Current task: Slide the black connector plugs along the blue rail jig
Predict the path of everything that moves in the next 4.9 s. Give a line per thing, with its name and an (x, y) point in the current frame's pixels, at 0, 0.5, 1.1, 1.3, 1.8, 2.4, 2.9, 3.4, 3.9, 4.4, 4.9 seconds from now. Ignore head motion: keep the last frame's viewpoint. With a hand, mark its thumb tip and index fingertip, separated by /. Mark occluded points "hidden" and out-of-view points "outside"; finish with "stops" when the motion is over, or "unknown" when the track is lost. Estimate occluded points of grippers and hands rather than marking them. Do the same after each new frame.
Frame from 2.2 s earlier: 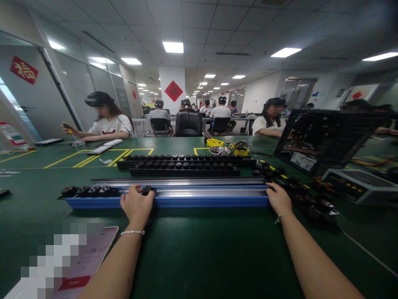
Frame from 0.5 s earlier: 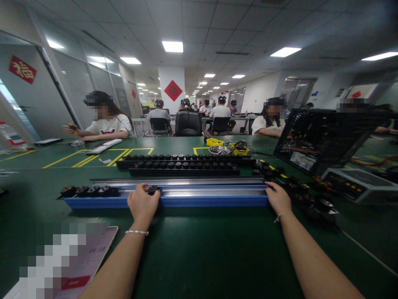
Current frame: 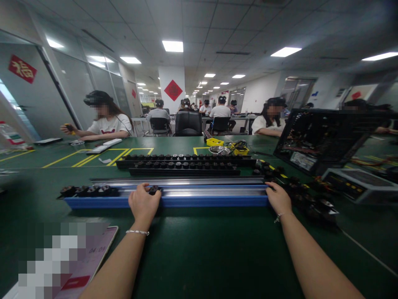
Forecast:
black connector plug: (154, 190) (155, 191) (157, 191) (158, 190) (161, 191) (164, 191) (166, 191) (167, 191) (168, 191) (169, 191) (171, 191)
left hand: (156, 190)/(148, 185) (157, 190)/(149, 184) (160, 190)/(152, 184) (161, 190)/(153, 184) (164, 190)/(155, 184) (167, 190)/(158, 185) (169, 190)/(160, 185) (169, 191)/(161, 185) (170, 190)/(161, 185) (171, 191)/(163, 186) (173, 191)/(165, 187)
right hand: (268, 188)/(264, 184) (268, 189)/(264, 184) (268, 189)/(264, 184) (268, 189)/(264, 184) (268, 189)/(262, 184) (268, 189)/(262, 184) (268, 189)/(262, 184) (268, 189)/(263, 184) (268, 189)/(263, 184) (264, 185)/(260, 180) (209, 195)/(204, 186)

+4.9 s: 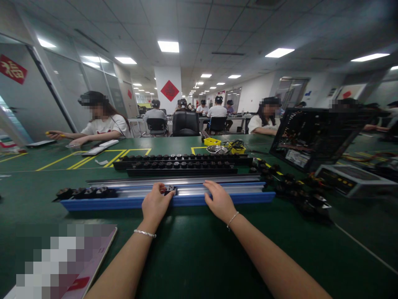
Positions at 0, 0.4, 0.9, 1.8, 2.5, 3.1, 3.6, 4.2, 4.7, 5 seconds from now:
black connector plug: (170, 190) (170, 190) (172, 190) (174, 191) (175, 191) (176, 190) (178, 190) (181, 190) (183, 190) (184, 190)
left hand: (172, 190)/(163, 187) (172, 190)/(165, 188) (173, 190)/(167, 189) (174, 191)/(169, 188) (175, 191)/(170, 188) (177, 191)/(173, 189) (177, 192)/(176, 189) (178, 192)/(177, 189) (178, 192)/(178, 188) (180, 192)/(181, 192)
right hand: (207, 193)/(202, 184) (196, 194)/(194, 188) stops

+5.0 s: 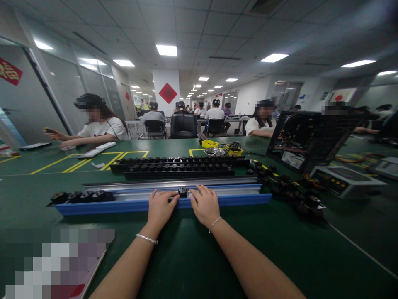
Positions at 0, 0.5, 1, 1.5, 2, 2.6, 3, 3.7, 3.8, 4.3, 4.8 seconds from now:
black connector plug: (182, 193) (184, 192) (186, 192) (189, 192) (192, 192) (194, 192) (196, 192) (197, 191) (198, 191) (201, 191) (203, 191)
left hand: (178, 195)/(179, 195) (178, 195)/(179, 195) (180, 198)/(181, 196) (183, 200)/(185, 195) (184, 204)/(188, 195) stops
right hand: (192, 196)/(190, 190) (192, 196)/(190, 189) (192, 196)/(191, 188) (190, 195)/(192, 186) (191, 193)/(194, 187) (192, 193)/(195, 187) (194, 192)/(196, 187) (196, 192)/(198, 187) (197, 192)/(198, 187) (200, 192)/(201, 188) (202, 191)/(203, 188)

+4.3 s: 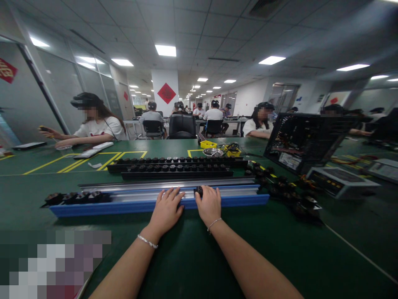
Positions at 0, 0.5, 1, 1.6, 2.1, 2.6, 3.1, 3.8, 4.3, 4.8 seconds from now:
black connector plug: (199, 192) (201, 192) (202, 192) (203, 191) (204, 191) (205, 191) (208, 191) (212, 190) (215, 191) (217, 191)
right hand: (198, 192)/(199, 188) (200, 192)/(201, 189) (201, 192)/(202, 188) (202, 192)/(203, 189) (203, 192)/(203, 190) (203, 192)/(206, 188) (206, 191)/(208, 189) (209, 191)/(211, 190) (211, 191)/(214, 191) (213, 191)/(215, 191)

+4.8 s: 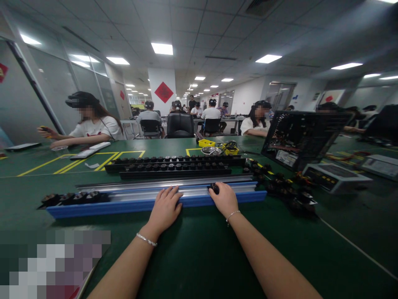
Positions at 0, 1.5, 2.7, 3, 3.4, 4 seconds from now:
black connector plug: (215, 189) (222, 188) (231, 187) (232, 186) (234, 186) (236, 186)
right hand: (211, 189)/(213, 189) (219, 188)/(220, 186) (228, 187)/(229, 191) (229, 187)/(231, 191) (231, 187)/(232, 191) (233, 187)/(235, 191)

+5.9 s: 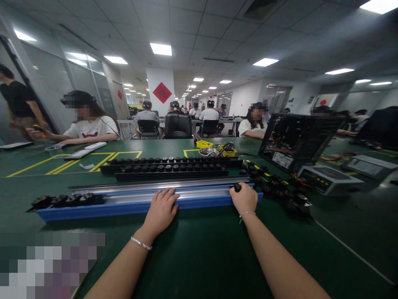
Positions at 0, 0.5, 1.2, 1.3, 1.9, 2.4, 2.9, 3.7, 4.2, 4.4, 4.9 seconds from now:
black connector plug: (238, 188) (239, 188) (242, 187) (242, 187) (245, 187) (247, 187) (249, 186) (254, 187) (256, 186) (257, 186) (260, 187)
right hand: (234, 189)/(236, 190) (235, 188)/(236, 189) (239, 188)/(240, 187) (239, 188)/(240, 186) (241, 187)/(243, 185) (243, 187)/(245, 185) (246, 187)/(248, 184) (250, 186)/(253, 183) (252, 186)/(255, 183) (253, 187)/(256, 183) (255, 187)/(260, 183)

